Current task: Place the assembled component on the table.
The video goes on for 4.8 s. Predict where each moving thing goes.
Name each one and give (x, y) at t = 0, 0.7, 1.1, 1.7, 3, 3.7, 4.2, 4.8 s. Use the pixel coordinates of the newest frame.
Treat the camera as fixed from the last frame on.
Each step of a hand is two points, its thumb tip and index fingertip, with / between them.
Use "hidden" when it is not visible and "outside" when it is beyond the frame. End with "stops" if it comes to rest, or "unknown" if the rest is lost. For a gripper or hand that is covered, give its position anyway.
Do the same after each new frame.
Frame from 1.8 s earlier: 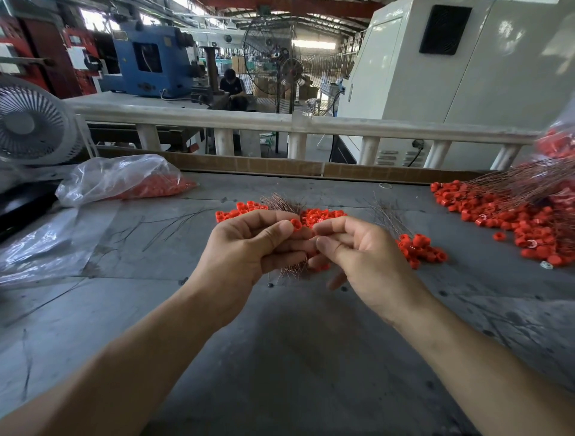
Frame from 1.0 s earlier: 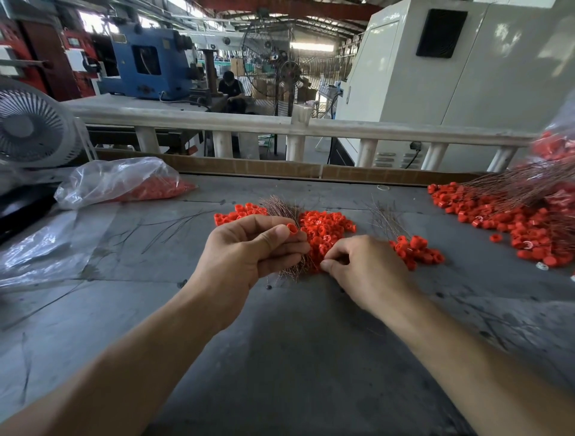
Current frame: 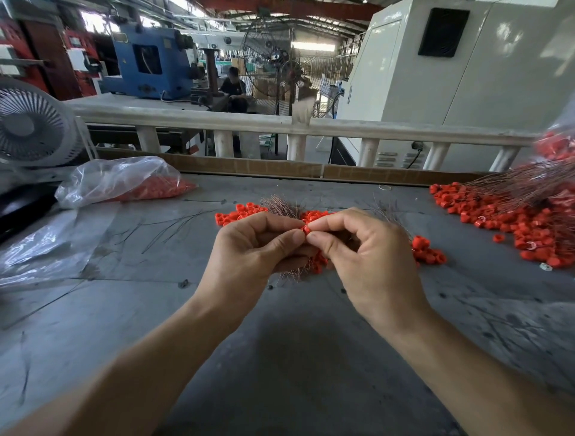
left hand: (300, 235)/(304, 229) (299, 235)/(304, 229) (301, 232)/(307, 233) (300, 238)/(312, 243) (264, 240)/(268, 250) (260, 251)/(262, 254) (270, 233)/(259, 250) (288, 229)/(286, 243)
right hand: (311, 234)/(308, 228) (309, 237)/(304, 232) (305, 241)/(312, 232) (308, 239)/(314, 238) (402, 242)/(403, 238) (374, 240)/(373, 243) (312, 248)/(315, 251) (319, 226)/(312, 227)

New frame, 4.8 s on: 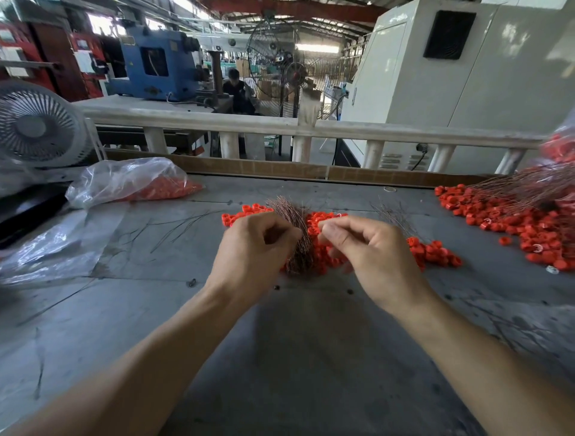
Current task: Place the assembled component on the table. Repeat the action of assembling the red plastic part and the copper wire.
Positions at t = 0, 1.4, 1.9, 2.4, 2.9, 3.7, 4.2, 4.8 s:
thin copper wire: (314, 230) (330, 226) (316, 229) (313, 235) stops
left hand: (295, 230)/(293, 244) (283, 243)/(275, 243) (296, 239)/(297, 226) (303, 247)/(305, 228) (307, 248)/(307, 228) (306, 247)/(320, 225) (306, 244)/(313, 229) (296, 238)/(310, 227)
right hand: (326, 227)/(319, 228) (340, 235)/(330, 219) (326, 232)/(320, 230) (319, 238)/(315, 239) (318, 238)/(315, 243) (317, 236)/(313, 238) (317, 239)/(316, 244) (320, 238)/(316, 243)

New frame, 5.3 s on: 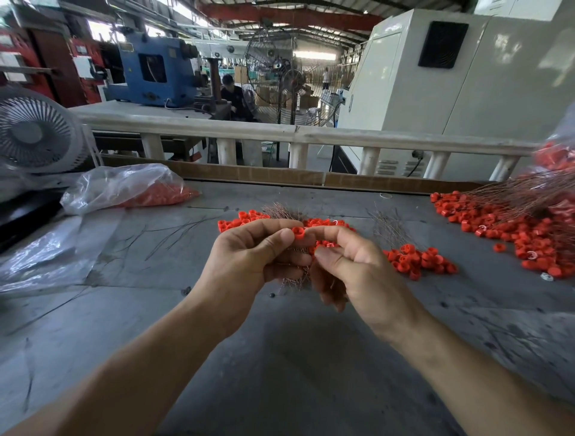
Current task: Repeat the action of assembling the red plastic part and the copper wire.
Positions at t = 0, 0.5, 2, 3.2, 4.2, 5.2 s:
red plastic cap: (297, 232) (289, 228) (299, 241) (306, 243) (310, 244) (313, 249)
left hand: (288, 235)/(299, 229) (282, 229)/(290, 226) (291, 240)/(298, 238) (299, 243)/(308, 240) (302, 247)/(312, 247) (303, 250)/(313, 259)
right hand: (316, 248)/(302, 240) (337, 233)/(327, 238) (317, 245)/(313, 233) (317, 243)/(316, 238) (307, 253)/(311, 241) (310, 250)/(317, 250)

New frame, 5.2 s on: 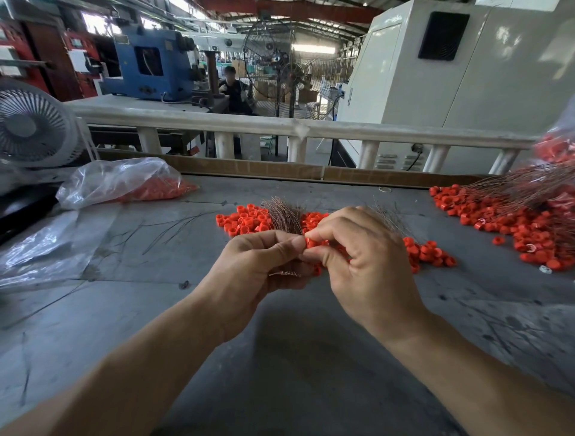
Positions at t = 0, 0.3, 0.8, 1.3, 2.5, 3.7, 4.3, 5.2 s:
left hand: (301, 244)/(311, 252) (302, 248)/(310, 259) (302, 243)/(315, 252) (305, 247)/(314, 255) (291, 234)/(306, 246) (259, 224)/(265, 226) (255, 234)/(265, 234) (261, 247)/(262, 241)
right hand: (308, 244)/(315, 243) (307, 250)/(316, 249) (306, 245)/(312, 244) (310, 249)/(312, 247) (302, 253)/(303, 246) (304, 260)/(295, 253) (412, 235)/(415, 242) (329, 250)/(326, 234)

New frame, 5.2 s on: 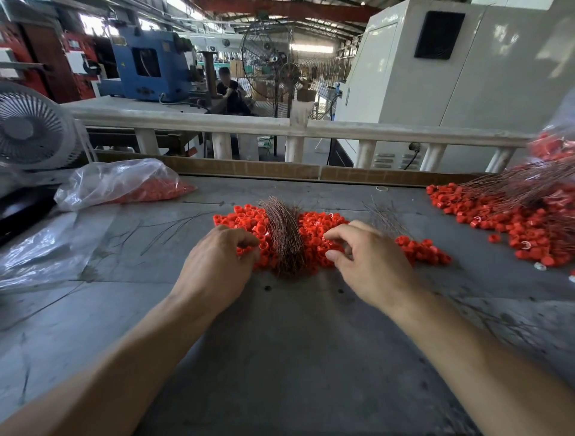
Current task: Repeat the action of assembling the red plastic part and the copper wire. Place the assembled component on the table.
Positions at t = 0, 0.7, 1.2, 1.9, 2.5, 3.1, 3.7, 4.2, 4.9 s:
thin copper wire: hidden hidden (295, 230) (355, 201) (331, 216) (319, 218) (313, 226) (307, 232) (309, 233)
left hand: (259, 246)/(260, 240) (279, 250)/(272, 253) (288, 220)/(283, 234) (265, 259)/(264, 254) (275, 238)/(273, 231) (296, 244)/(295, 223) (303, 249)/(302, 225) (302, 248)/(306, 225) (294, 239)/(307, 221)
right hand: (326, 249)/(324, 233) (299, 249)/(296, 243) (302, 233)/(297, 231) (359, 201)/(357, 204) (331, 221)/(331, 228) (318, 222)/(321, 235) (314, 231)/(317, 243) (308, 235)/(309, 242) (311, 237)/(310, 244)

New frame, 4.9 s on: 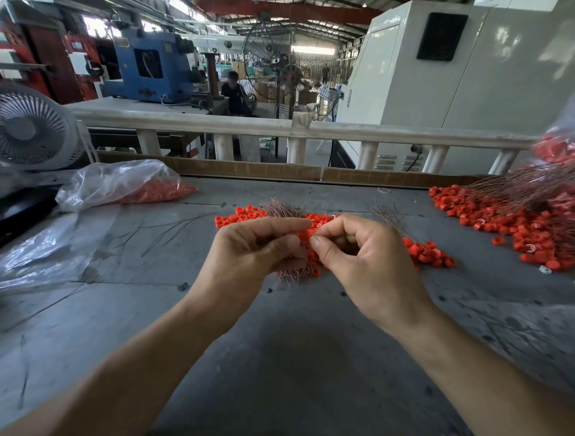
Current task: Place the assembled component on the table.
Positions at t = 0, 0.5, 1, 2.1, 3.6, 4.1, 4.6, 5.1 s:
left hand: (296, 241)/(309, 224) (294, 238)/(305, 222) (294, 245)/(308, 226) (293, 234)/(297, 228) (302, 242)/(305, 232) (302, 241)/(306, 233) (300, 236)/(307, 230) (297, 234)/(310, 236)
right hand: (312, 240)/(311, 246) (315, 237)/(310, 240) (314, 239)/(313, 245) (360, 249)/(362, 255) (310, 241)/(308, 234) (309, 241)/(307, 232) (308, 243)/(303, 232) (308, 238)/(312, 231)

